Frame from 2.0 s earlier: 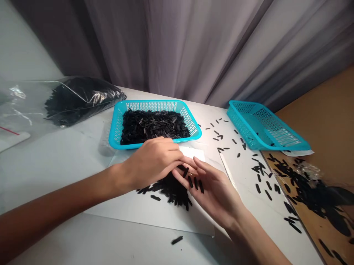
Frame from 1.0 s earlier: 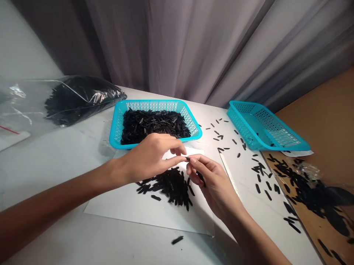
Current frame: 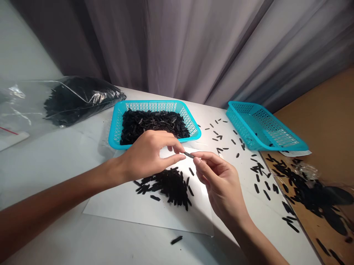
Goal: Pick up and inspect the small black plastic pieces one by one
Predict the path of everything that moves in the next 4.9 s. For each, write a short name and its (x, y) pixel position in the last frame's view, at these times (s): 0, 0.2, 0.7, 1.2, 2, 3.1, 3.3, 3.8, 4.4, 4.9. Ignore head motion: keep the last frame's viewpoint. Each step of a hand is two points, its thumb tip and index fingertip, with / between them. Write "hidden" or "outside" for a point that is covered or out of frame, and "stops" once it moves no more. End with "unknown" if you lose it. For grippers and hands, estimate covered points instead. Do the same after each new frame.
handful of black plastic pieces: hidden hidden hidden (203, 170) (220, 179) (222, 178) (222, 177) (199, 179) hidden hidden
small black plastic piece: hidden hidden hidden (188, 168) (190, 159) (194, 159) (194, 160) hidden hidden hidden
left hand: (185, 156)/(183, 155) (185, 156)/(186, 153) (181, 147)/(180, 147) (178, 147)/(175, 144) (187, 160)/(187, 157) (190, 160)/(189, 159) (189, 159)/(188, 159) (191, 167)/(192, 162) (187, 160)/(186, 162) (188, 159)/(191, 157)
right hand: (195, 157)/(191, 156) (195, 157)/(191, 156) (194, 157)/(191, 156) (192, 169)/(191, 173) (197, 163)/(197, 163) (201, 163)/(197, 166) (200, 163)/(197, 166) (198, 152)/(187, 163) (192, 158)/(187, 162) (196, 160)/(195, 159)

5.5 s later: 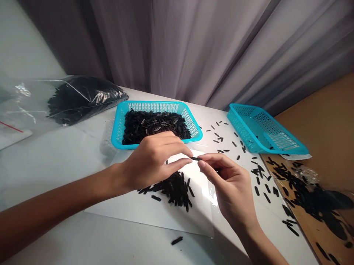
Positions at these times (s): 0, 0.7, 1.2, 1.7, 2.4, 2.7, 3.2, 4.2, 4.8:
white craft knife: hidden hidden hidden hidden (218, 168) (282, 193) (265, 207) (221, 212) hidden
small black plastic piece: (195, 158) (197, 159) (197, 161) (196, 156) (198, 154) (195, 155) (195, 155) (196, 162) (195, 166)
left hand: (192, 160)/(193, 159) (194, 162)/(196, 160) (196, 164)/(194, 161) (194, 157)/(191, 160) (195, 154)/(193, 158) (193, 154)/(190, 158) (192, 154)/(190, 159) (194, 159)/(193, 165) (192, 166)/(191, 172)
right hand: (199, 162)/(198, 160) (200, 162)/(199, 162) (203, 161)/(200, 170) (196, 159)/(195, 168) (213, 157)/(213, 156) (242, 151)/(238, 144) (206, 169)/(208, 163) (201, 177)/(197, 181) (211, 169)/(212, 180)

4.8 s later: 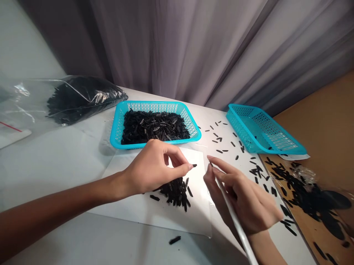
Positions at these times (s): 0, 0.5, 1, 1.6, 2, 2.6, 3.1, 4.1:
white craft knife: hidden (226, 185) (205, 161) stops
handful of black plastic pieces: hidden hidden hidden (193, 171) (180, 170) (181, 183) (186, 175) (206, 176)
small black plastic piece: (194, 166) (187, 147) hidden hidden hidden hidden hidden hidden
left hand: (191, 165)/(190, 172) (182, 145)/(180, 149) (177, 147)/(177, 148) (171, 177)/(179, 180) (191, 176)/(199, 168) (189, 194)/(216, 188) (187, 174)/(184, 172) (191, 163)/(191, 162)
right hand: (209, 168)/(210, 179) (207, 159)/(205, 163) (212, 158)/(206, 159) (193, 157)/(188, 153) (193, 155)/(181, 160) (187, 162)/(183, 164) (187, 161)/(183, 170) (197, 159)/(194, 170)

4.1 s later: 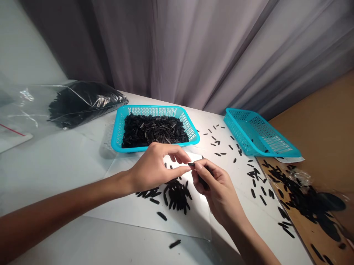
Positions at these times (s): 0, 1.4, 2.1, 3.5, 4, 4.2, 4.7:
handful of black plastic pieces: (205, 179) (194, 189) (215, 179) (200, 196) (207, 177) (207, 177) (210, 176)
left hand: (190, 166)/(190, 165) (190, 185)/(188, 186) (190, 164)/(192, 164) (188, 175)/(189, 178) (188, 166)/(190, 165) (189, 166)/(189, 165) (187, 166)/(186, 162)
right hand: (195, 162)/(193, 173) (180, 186)/(179, 197) (198, 168)/(195, 167) (185, 175)/(188, 192) (194, 164)/(189, 169) stops

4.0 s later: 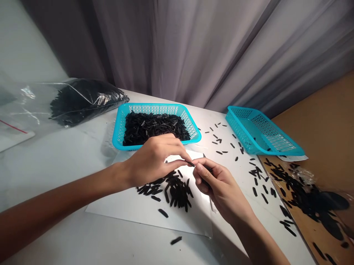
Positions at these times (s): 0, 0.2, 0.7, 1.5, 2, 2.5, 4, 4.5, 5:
handful of black plastic pieces: (209, 175) (209, 175) (212, 174) (217, 177) (205, 176) (210, 178) (198, 181) (207, 176) (216, 174)
left hand: (189, 164)/(191, 163) (190, 164)/(190, 163) (188, 164)/(187, 160) (192, 165)/(191, 165) (183, 152)/(181, 142) (187, 162)/(188, 165) (195, 186)/(194, 185) (191, 169)/(192, 168) (191, 164)/(190, 163)
right hand: (195, 162)/(190, 167) (195, 163)/(190, 169) (195, 164)/(192, 169) (200, 166)/(196, 163) (190, 169)/(186, 170) (192, 167)/(188, 166) (197, 159)/(184, 175) (192, 166)/(188, 171) (196, 166)/(194, 164)

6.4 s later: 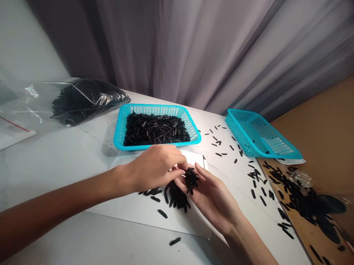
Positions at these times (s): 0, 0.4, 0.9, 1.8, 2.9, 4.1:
handful of black plastic pieces: (191, 180) (194, 178) (201, 176) (205, 177) (213, 179) (199, 178)
small black plastic piece: hidden (187, 168) (187, 167) (191, 159) (192, 163) hidden
left hand: (183, 170)/(186, 171) (184, 167)/(184, 167) (185, 165)/(187, 168) (190, 162)/(188, 159) (194, 163)/(191, 162) (189, 157)/(187, 136)
right hand: (195, 161)/(185, 163) (190, 164)/(183, 164) (190, 165)/(187, 165) (194, 165)/(199, 171) (196, 165)/(194, 165) (204, 159)/(194, 158)

